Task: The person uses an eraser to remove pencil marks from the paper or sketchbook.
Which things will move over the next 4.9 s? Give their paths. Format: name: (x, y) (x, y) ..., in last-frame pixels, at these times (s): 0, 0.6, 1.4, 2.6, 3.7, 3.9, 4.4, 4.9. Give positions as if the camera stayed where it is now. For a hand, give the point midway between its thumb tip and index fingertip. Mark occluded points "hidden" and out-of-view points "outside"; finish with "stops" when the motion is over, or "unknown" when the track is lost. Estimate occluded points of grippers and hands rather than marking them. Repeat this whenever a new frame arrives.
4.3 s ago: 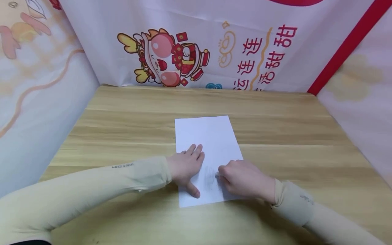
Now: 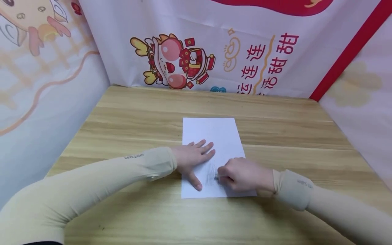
small white eraser: (217, 177) (219, 173) (220, 170) (220, 167) (218, 163) (216, 175) (216, 163) (213, 166)

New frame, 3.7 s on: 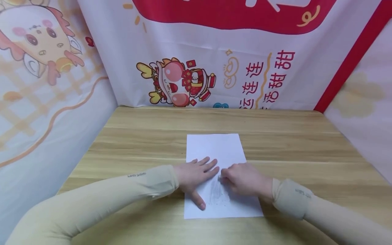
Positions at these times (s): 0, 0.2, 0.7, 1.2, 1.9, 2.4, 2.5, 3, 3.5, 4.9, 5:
small white eraser: (220, 178) (219, 190) (219, 178) (216, 181) (219, 183) (219, 180) (216, 177) (215, 177) (220, 180) (219, 185) (219, 186)

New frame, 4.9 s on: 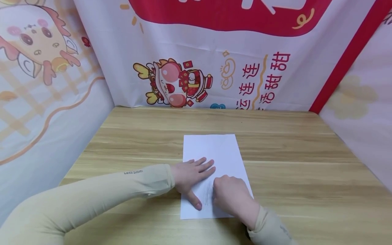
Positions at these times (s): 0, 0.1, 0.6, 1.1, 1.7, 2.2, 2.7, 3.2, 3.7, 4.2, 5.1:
small white eraser: (215, 185) (215, 186) hidden hidden hidden (217, 183) (215, 189) (218, 185) (221, 185) (222, 184) (227, 181)
white paper sheet with pencil marks: (214, 174) (214, 174) (214, 174) (214, 174) (214, 174) (214, 174) (214, 174) (214, 174) (214, 174) (214, 173) (226, 167)
right hand: (217, 192) (218, 190) (219, 192) (218, 191) (217, 193) (219, 191) (218, 190) (219, 189) (222, 188) (223, 184) (228, 183)

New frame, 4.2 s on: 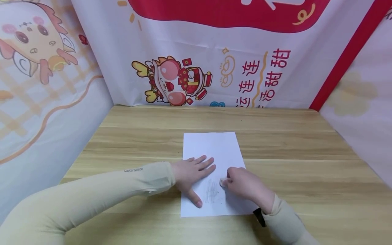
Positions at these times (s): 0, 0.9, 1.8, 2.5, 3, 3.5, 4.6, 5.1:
small white eraser: (222, 182) (228, 180) (226, 178) (225, 177) (225, 180) hidden (223, 177) (227, 172)
white paper sheet with pencil marks: (214, 171) (226, 165) (227, 164) stops
left hand: (206, 184) (205, 176) stops

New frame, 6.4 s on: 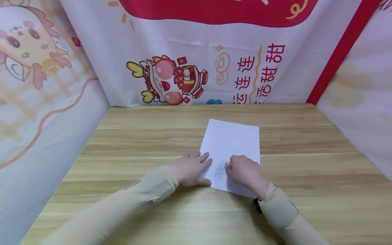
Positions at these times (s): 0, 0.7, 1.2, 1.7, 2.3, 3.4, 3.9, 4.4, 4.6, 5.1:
small white eraser: (227, 166) (226, 167) (225, 169) (227, 168) (224, 172) (227, 169) (222, 173) stops

